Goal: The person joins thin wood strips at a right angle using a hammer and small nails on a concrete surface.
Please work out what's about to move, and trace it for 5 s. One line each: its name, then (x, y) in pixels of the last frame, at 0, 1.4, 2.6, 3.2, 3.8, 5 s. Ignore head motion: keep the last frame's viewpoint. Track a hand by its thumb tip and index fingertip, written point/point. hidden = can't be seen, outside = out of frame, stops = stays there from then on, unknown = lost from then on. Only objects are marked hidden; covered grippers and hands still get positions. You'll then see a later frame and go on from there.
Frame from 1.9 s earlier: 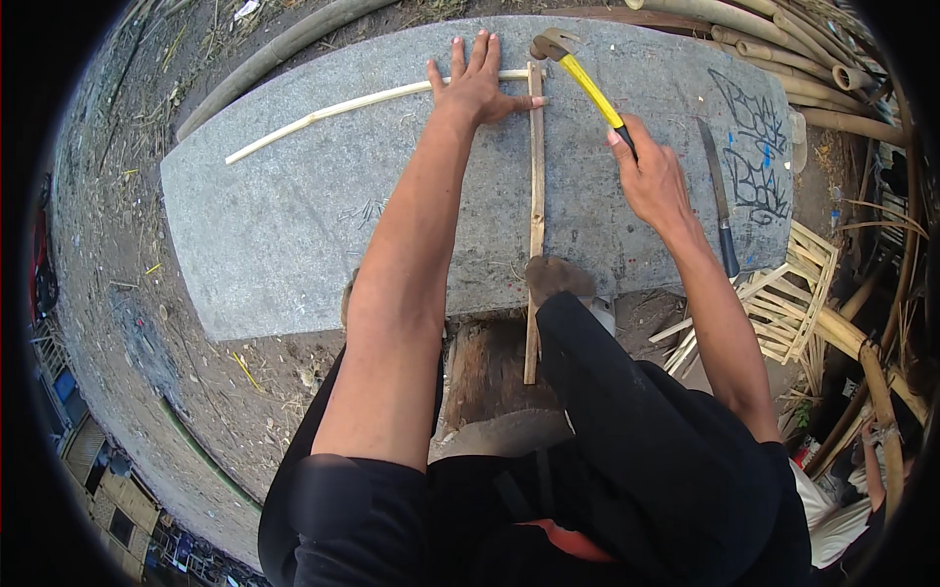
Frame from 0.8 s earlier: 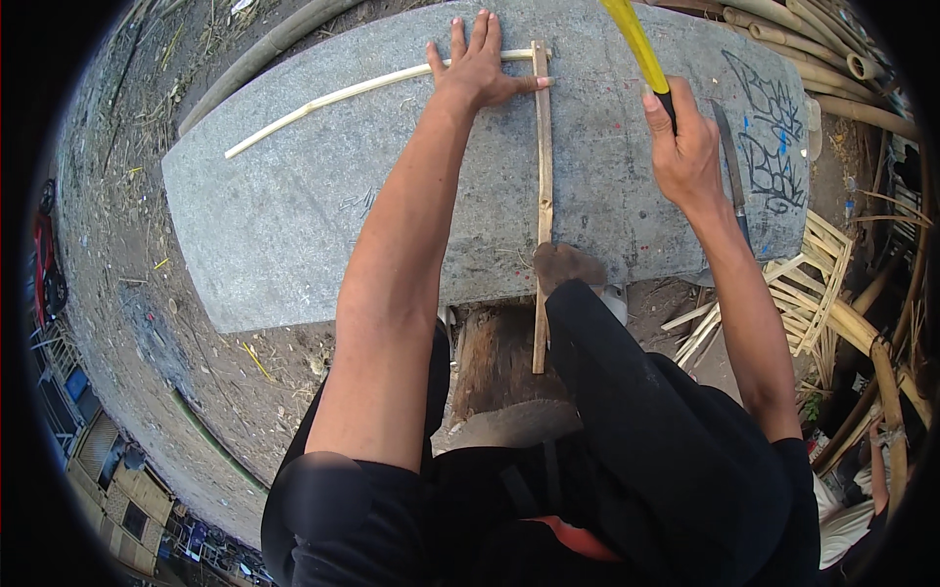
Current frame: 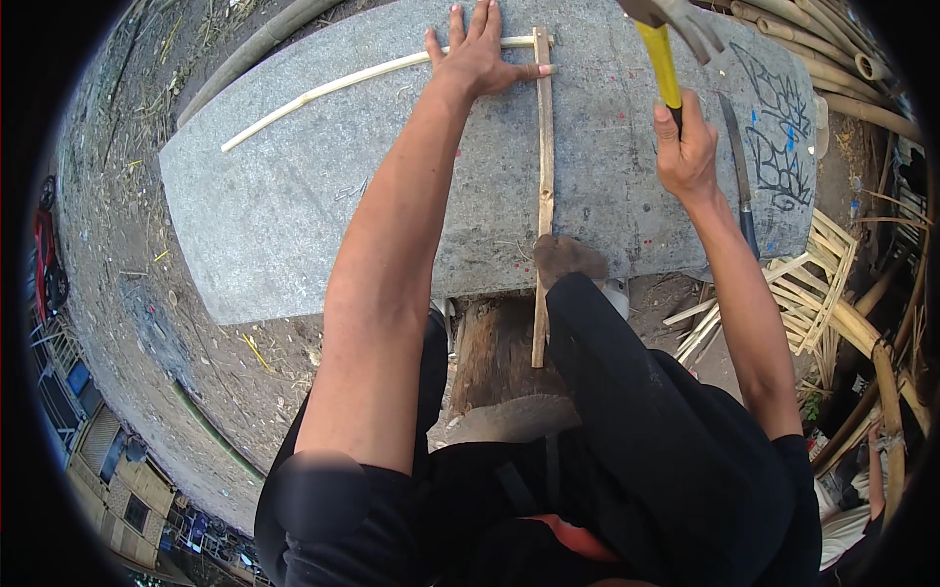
yellow-handled claw hammer: (661, 62) (585, 62) (685, 123) (687, 124) (669, 139) (630, 150)
L-shaped joined wood strips: hidden hidden (528, 15) hidden (457, 57) outside
right hand: (642, 99)/(649, 97) (608, 106)/(624, 111) (675, 165)/(667, 185) (666, 163)/(653, 175) (650, 178)/(639, 190) (610, 198)/(611, 204)

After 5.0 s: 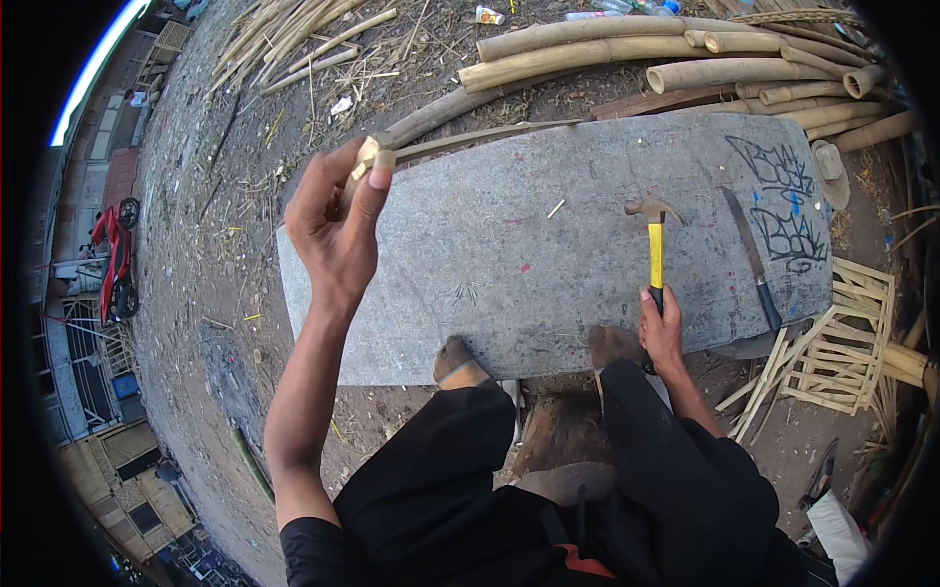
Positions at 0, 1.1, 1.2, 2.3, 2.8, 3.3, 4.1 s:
yellow-handled claw hammer: (655, 252) (659, 213) (655, 213) (699, 319) (652, 280) (645, 232) (643, 269)
L-shaped joined wood strips: (382, 154) (409, 187) (410, 187) (567, 212) (580, 242) (570, 167) (598, 237)
left hand: (376, 167)/(370, 146) (387, 179)/(405, 200) (386, 181)/(404, 202) (568, 224)/(545, 209) (558, 261)/(558, 248) (551, 190)/(551, 178) (574, 260)/(577, 244)
right hand: (643, 293)/(645, 298) (625, 271)/(649, 256) (626, 269)/(649, 255) (686, 359)/(698, 353) (660, 321)/(666, 310) (655, 276)/(661, 269) (652, 308)/(658, 293)

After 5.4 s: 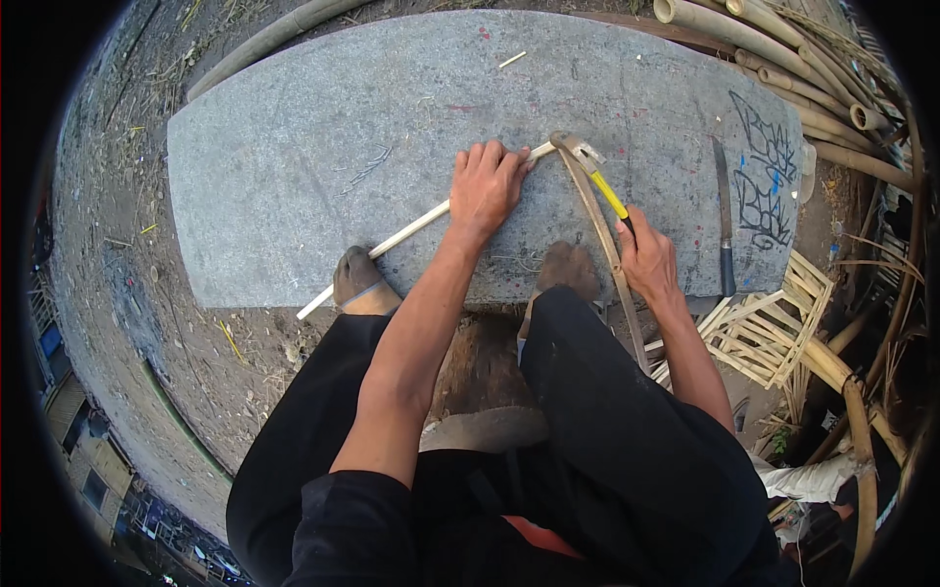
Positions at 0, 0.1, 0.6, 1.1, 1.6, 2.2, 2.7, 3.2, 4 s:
yellow-handled claw hammer: (605, 189) (623, 189) (610, 184) (617, 203) (612, 184) (591, 157) (620, 159) (613, 170) (722, 237)
L-shaped joined wood strips: (564, 150) (566, 144) (565, 148) (569, 149) (561, 144) (562, 145) (582, 131) (568, 140) (598, 552)
left hand: (530, 164)/(527, 151) (529, 163)/(527, 150) (529, 164)/(527, 151) (529, 163)/(526, 150) (527, 164)/(527, 151) (523, 163)/(525, 150) (534, 151)/(537, 136) (513, 165)/(521, 136) (494, 545)/(575, 547)
right hand: (621, 225)/(628, 207) (629, 230)/(635, 212) (626, 225)/(633, 207) (620, 232)/(628, 214) (615, 225)/(626, 214) (582, 215)/(606, 202) (617, 202)/(626, 205) (622, 212)/(628, 209) (698, 273)/(694, 273)

